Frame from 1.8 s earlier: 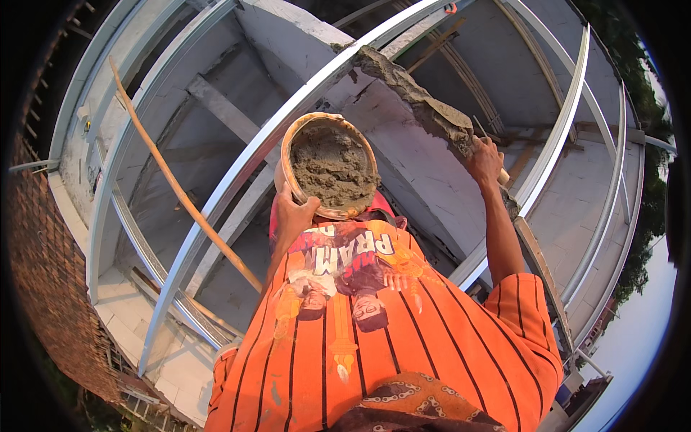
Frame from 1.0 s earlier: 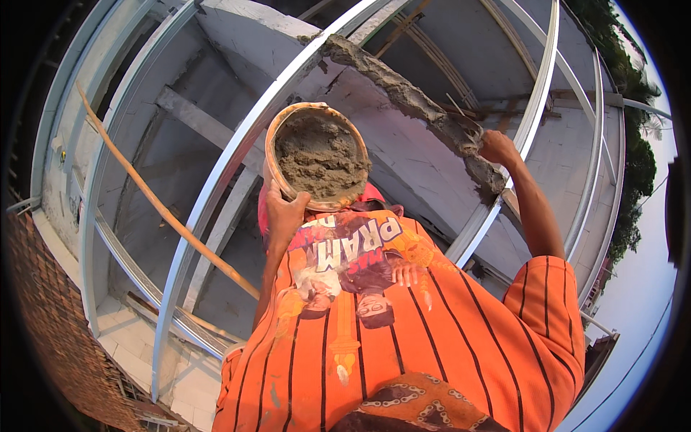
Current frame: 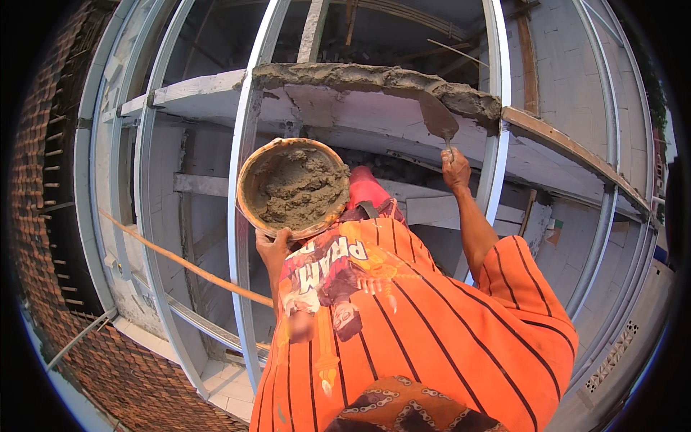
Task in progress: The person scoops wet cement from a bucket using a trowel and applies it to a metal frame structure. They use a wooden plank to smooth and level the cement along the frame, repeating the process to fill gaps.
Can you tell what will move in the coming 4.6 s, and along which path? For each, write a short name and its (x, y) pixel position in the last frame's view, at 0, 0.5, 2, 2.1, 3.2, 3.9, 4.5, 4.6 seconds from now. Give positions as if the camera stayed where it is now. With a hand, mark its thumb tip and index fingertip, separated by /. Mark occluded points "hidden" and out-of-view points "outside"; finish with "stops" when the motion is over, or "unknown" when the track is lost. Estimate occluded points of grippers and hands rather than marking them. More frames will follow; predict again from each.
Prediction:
orange plastic cement bucket: (294, 189) (292, 180) (307, 177) (307, 177) (308, 176) (288, 188) (297, 177) (299, 177)
wooden-handled steel trowel: (442, 124) (298, 182) (379, 140) (390, 133) (510, 115) (446, 127) (328, 148) (307, 170)
left hand: (285, 228)/(276, 220) (278, 223)/(268, 211) (289, 213)/(282, 202) (289, 213)/(282, 201) (291, 211)/(286, 196) (262, 228)/(254, 217) (284, 215)/(276, 204) (284, 215)/(277, 203)
right hand: (441, 152)/(444, 152) (335, 193)/(342, 184) (417, 152)/(416, 146) (430, 146)/(429, 140) (537, 130)/(538, 122) (433, 148)/(435, 146) (359, 166)/(362, 156) (340, 174)/(344, 164)

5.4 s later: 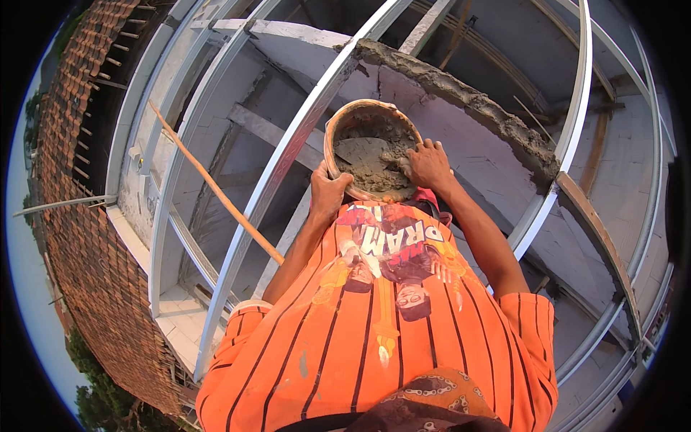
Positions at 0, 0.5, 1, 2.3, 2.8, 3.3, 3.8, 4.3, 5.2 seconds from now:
orange plastic cement bucket: (373, 150) (352, 144) (335, 146) (315, 139) (308, 166) (309, 164) (310, 166) (306, 155) (302, 149)
wooden-handled steel trowel: (373, 156) (430, 141) (388, 172) (405, 71) (412, 66) (456, 84) (389, 114) (372, 182) (353, 149)
left hand: (349, 176)/(348, 164) (342, 159)/(330, 162) (316, 156)/(313, 153) (298, 171)/(293, 155) (290, 201)/(282, 184) (294, 203)/(285, 184) (299, 197)/(291, 190) (294, 169)/(288, 168) (288, 175)/(276, 160)
right hand: (406, 167)/(414, 158) (445, 142)/(458, 137) (394, 163)/(397, 157) (433, 88)/(437, 90) (444, 90)/(444, 83) (482, 103)/(474, 88) (433, 124)/(432, 110) (381, 180)/(380, 172) (382, 151)/(390, 152)

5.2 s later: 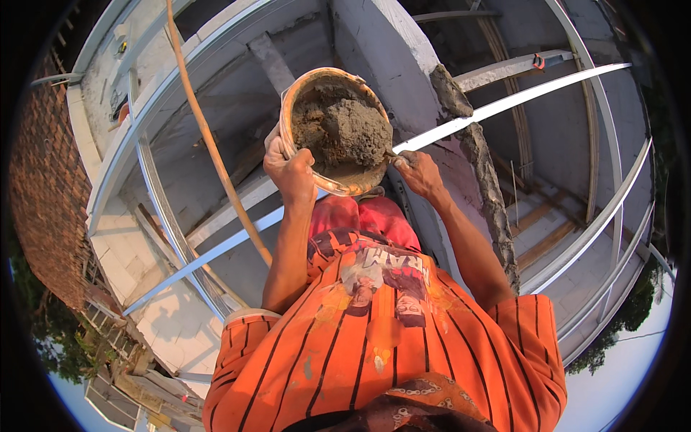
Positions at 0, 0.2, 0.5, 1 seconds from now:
orange plastic cement bucket: (335, 133) (340, 129) (337, 128) (319, 142)
wooden-handled steel trowel: (367, 140) (372, 134) (419, 87) (444, 58)
left hand: (308, 153)/(302, 131) (311, 152)/(305, 128) (306, 156)/(298, 129) (290, 173)/(279, 144)
right hand: (395, 159)/(398, 160) (402, 155)/(402, 160) (444, 120)/(442, 133) (452, 91)/(460, 89)

